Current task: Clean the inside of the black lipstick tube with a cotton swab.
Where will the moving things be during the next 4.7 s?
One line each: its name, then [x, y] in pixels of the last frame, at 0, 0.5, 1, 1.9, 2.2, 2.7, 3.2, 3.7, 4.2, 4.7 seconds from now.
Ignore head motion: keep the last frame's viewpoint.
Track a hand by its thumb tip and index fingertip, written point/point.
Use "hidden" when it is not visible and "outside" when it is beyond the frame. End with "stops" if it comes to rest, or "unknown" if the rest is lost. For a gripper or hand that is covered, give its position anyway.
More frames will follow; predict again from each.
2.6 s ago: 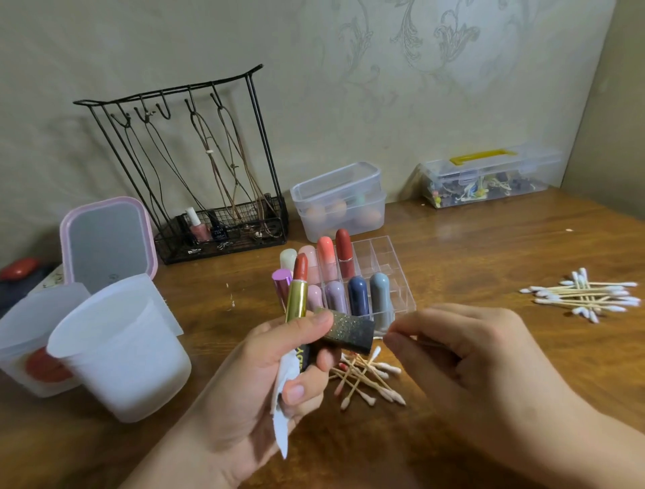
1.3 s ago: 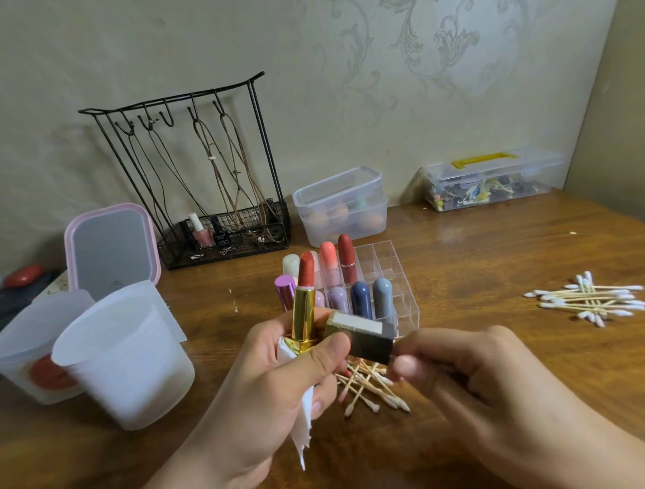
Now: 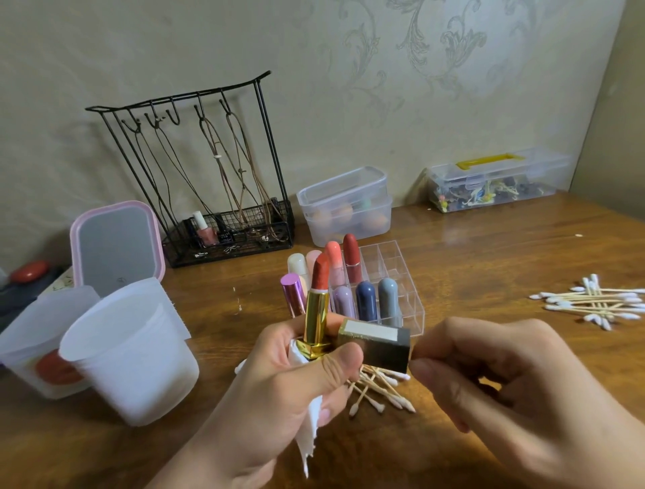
black and gold lipstick tube: [315, 331] [293, 320] [276, 313] [258, 311] [248, 312] [254, 316] [271, 315] [250, 311] [255, 315] [277, 324]
black glittery lipstick cap: [375, 346] [337, 320] [312, 302] [300, 288] [290, 287] [298, 283] [318, 290] [295, 277] [298, 279] [315, 294]
wooden cotton swab: hidden [398, 334] [399, 365] hidden hidden hidden hidden hidden hidden hidden
white tissue: [307, 423] [282, 412] [265, 404] [312, 385] [323, 354] [313, 424] [300, 441] [327, 363] [318, 387] [326, 365]
right hand: [412, 367]/[423, 383] [440, 345]/[444, 365] [397, 370]/[401, 367] [318, 403]/[345, 409] [317, 380]/[345, 365] [270, 443]/[295, 352] outside/[320, 483] [327, 365]/[352, 374] [322, 386]/[311, 362] [336, 374]/[310, 385]

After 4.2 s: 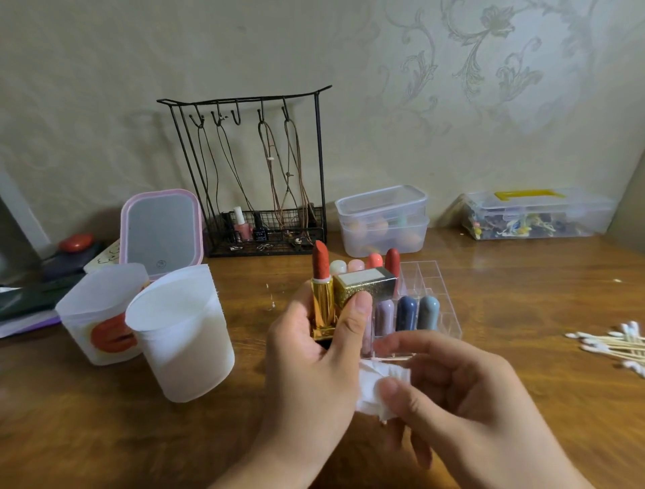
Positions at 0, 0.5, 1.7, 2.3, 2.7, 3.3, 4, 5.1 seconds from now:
black and gold lipstick tube: [324, 313] [339, 325] [354, 332] [355, 329] [336, 317] [370, 336] [360, 326] [332, 308]
black glittery lipstick cap: [367, 285] [378, 302] [410, 324] [412, 326] [391, 312] [431, 339] [417, 336] [382, 309]
white tissue: [378, 388] [383, 369] [466, 325] [451, 334] [436, 316] hidden hidden [446, 316]
left hand: [370, 295]/[368, 309] [382, 304]/[376, 328] [403, 322]/[403, 343] [405, 318]/[411, 334] [385, 306]/[392, 332] [417, 334]/[427, 334] [410, 325]/[412, 354] [375, 302]/[382, 324]
right hand: [375, 388]/[373, 364] [385, 380]/[371, 385] [449, 317]/[445, 317] [439, 342]/[471, 324] [441, 334]/[438, 321] [462, 379]/[471, 329] [438, 334]/[437, 345] [438, 316]/[443, 307]

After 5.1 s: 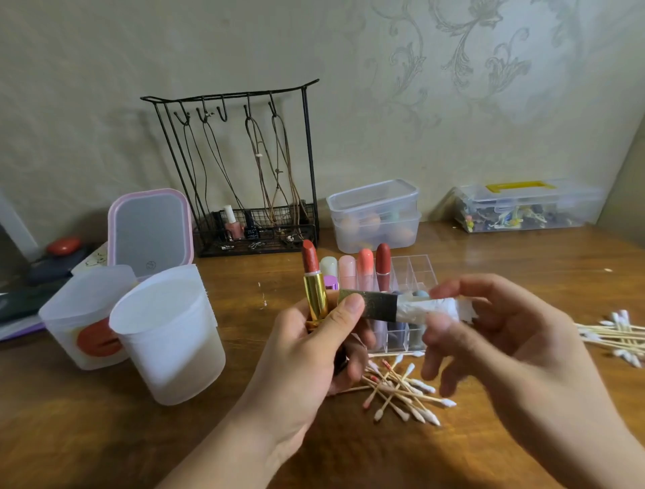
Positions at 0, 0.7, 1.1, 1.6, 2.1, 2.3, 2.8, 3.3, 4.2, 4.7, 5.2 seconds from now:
black and gold lipstick tube: [319, 305] [327, 317] [320, 318] [311, 306] [286, 309] [268, 292] [312, 309] [341, 319] [366, 320] [384, 314] [373, 308]
black glittery lipstick cap: [370, 305] [378, 323] [374, 322] [368, 306] [325, 272] [310, 265] [362, 300] [422, 340] [447, 342] [434, 345] [440, 319]
white tissue: [431, 311] [418, 332] [412, 343] [427, 310] [406, 305] [348, 371] [365, 398] stops
left hand: [361, 299]/[370, 320] [371, 312]/[378, 327] [366, 314]/[370, 316] [362, 305]/[371, 303] [313, 274]/[322, 292] [299, 266]/[298, 290] [360, 299]/[368, 301] [337, 285]/[374, 291] [355, 304]/[382, 295] [386, 316]/[397, 284] [401, 340]/[383, 296]
right hand: [424, 311]/[430, 301] [401, 356]/[379, 338] [396, 353]/[381, 363] [455, 323]/[484, 341] [423, 317]/[403, 318] [354, 410]/[349, 368] [384, 365]/[388, 277] [377, 341]/[377, 330] [372, 392]/[395, 345] [364, 397]/[376, 329] [419, 333]/[437, 294]

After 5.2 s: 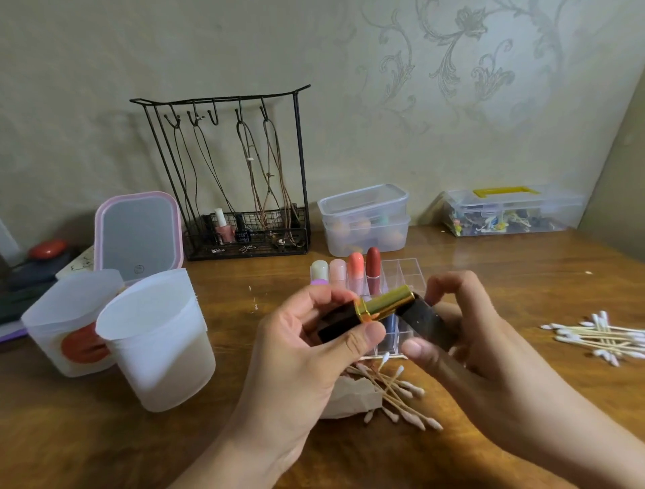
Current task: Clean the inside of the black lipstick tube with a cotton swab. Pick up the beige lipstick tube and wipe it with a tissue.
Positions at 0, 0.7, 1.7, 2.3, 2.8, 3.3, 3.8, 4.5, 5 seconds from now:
black and gold lipstick tube: [363, 312] [366, 341] [429, 315] stops
black glittery lipstick cap: [427, 322] [423, 329] [444, 285] [431, 286] stops
beige lipstick tube: hidden hidden hidden hidden hidden [301, 280] [365, 343] [350, 283] [338, 294]
beige lipstick cap: hidden hidden hidden hidden hidden [291, 258] [405, 327] [431, 312] [428, 361]
left hand: [390, 342]/[372, 299] [411, 362]/[391, 309] [286, 275]/[304, 282] [287, 304]/[310, 280] [306, 311]/[321, 264] [296, 273]/[295, 237] [400, 347]/[371, 253] [340, 296]/[358, 293] [323, 295]/[360, 314]
right hand: [407, 335]/[425, 297] [413, 350]/[400, 316] [445, 303]/[445, 262] [441, 301]/[466, 234] [442, 300]/[457, 246] [451, 299]/[465, 242] [417, 330]/[409, 310] [420, 327]/[433, 298] [421, 362]/[413, 336]

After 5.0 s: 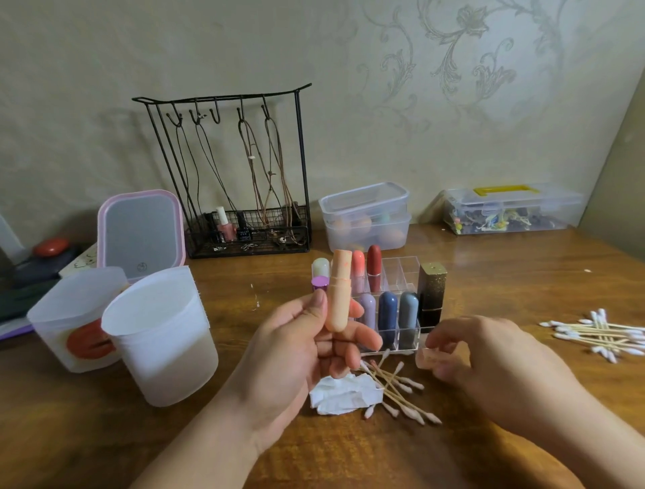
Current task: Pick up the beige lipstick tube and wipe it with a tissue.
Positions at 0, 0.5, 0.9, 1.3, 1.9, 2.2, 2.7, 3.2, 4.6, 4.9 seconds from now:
white tissue: [346, 393] [346, 393] [346, 393] [351, 394] [357, 333] [345, 332] [359, 320] [355, 319] [368, 341] [360, 339]
beige lipstick tube: [340, 291] [340, 279] [392, 297] [408, 291] [394, 301] [381, 315] [388, 303] [381, 315] [370, 334] [364, 328]
beige lipstick cap: [428, 358] [432, 372] stops
left hand: [325, 292]/[361, 311] [346, 288]/[364, 284] [385, 322]/[391, 308] [354, 389]/[337, 388] [354, 316]/[355, 299] [359, 339]/[365, 322] [366, 320]/[373, 339] [335, 290]/[374, 294] [375, 317]/[386, 307] [372, 324]/[389, 312]
right hand: [421, 358]/[413, 333] [417, 313]/[410, 314] [387, 325]/[374, 357] [413, 314]/[389, 338] [410, 333]/[372, 346] [392, 347]/[376, 364] [404, 331]/[377, 359] [390, 339]/[382, 370] [413, 360]/[388, 406] [391, 354]/[375, 387]

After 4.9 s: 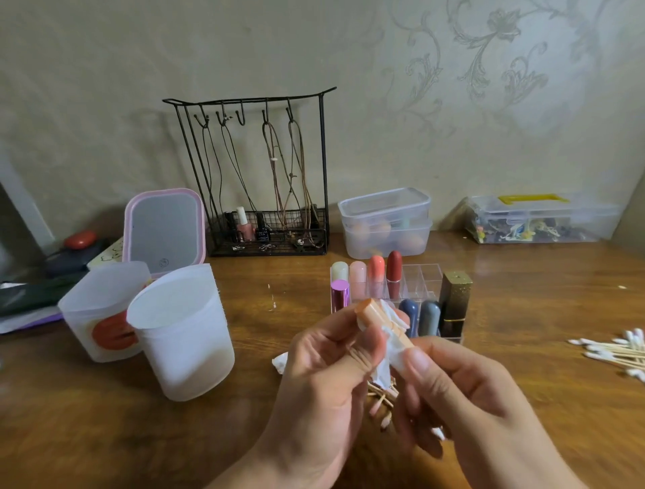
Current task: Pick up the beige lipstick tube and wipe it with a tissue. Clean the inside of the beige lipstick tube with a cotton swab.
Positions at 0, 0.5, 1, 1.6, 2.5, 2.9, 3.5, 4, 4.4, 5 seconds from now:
white tissue: [388, 348] [383, 346] [389, 352] [397, 348] [394, 373] [430, 388] [415, 394] [407, 394] [401, 385] [408, 394]
beige lipstick tube: [388, 336] [386, 333] [385, 335] [395, 336] [397, 338] [430, 346] [430, 356] [430, 357] [430, 364] [434, 371]
wooden cotton swab: hidden hidden hidden hidden hidden hidden hidden [577, 296] [480, 344] [462, 357]
left hand: [397, 332]/[414, 320] [392, 326]/[407, 316] [404, 335]/[415, 325] [406, 338]/[424, 321] [432, 372]/[436, 342] [475, 413]/[455, 379] [459, 409]/[458, 388] [455, 398]/[462, 377] [470, 408]/[435, 365] [475, 410]/[445, 385]
right hand: [416, 364]/[397, 397] [408, 379]/[403, 424] [423, 356]/[401, 427] [401, 329]/[382, 406] [584, 242]/[578, 287] [603, 334]/[595, 333] [594, 310]/[585, 314] [579, 296]/[575, 310] [501, 359]/[479, 356] [480, 367]/[461, 362]

